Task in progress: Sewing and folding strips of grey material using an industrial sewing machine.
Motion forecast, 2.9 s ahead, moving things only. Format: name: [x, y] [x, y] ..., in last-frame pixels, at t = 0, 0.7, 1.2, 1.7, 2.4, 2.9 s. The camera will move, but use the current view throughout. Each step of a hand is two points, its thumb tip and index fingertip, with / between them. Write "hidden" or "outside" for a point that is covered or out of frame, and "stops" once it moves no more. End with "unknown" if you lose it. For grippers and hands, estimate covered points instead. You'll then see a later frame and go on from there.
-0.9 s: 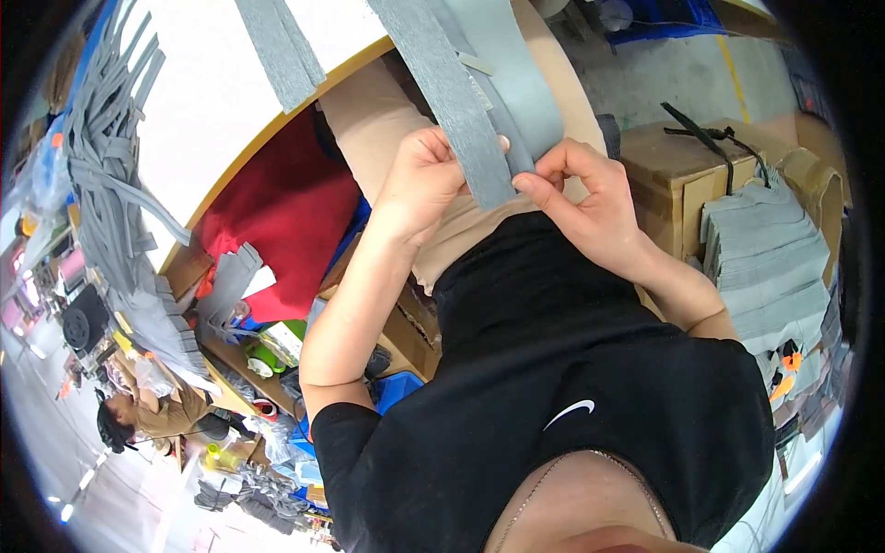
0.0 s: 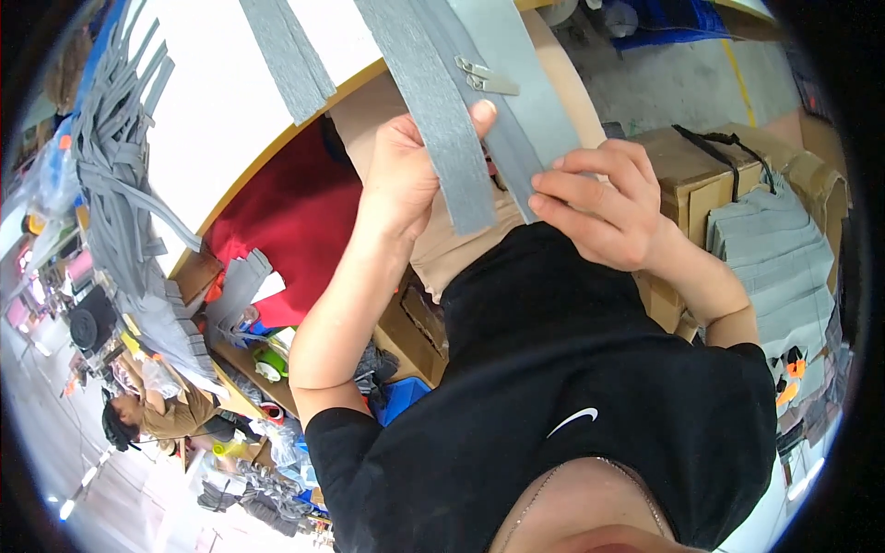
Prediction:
grey fabric panel with zipper: [506, 83] [486, 52] [463, 24] [460, 13] outside outside
narrow grey fabric strip: [423, 86] [403, 45] [381, 1] outside [377, 2] outside
left hand: [481, 106]/[481, 123] [450, 93]/[458, 85] outside outside outside outside
right hand: [559, 207]/[546, 199] [554, 218]/[545, 204] [547, 215]/[534, 205] [540, 207]/[525, 196] [512, 146]/[493, 132] [455, 69]/[445, 52]

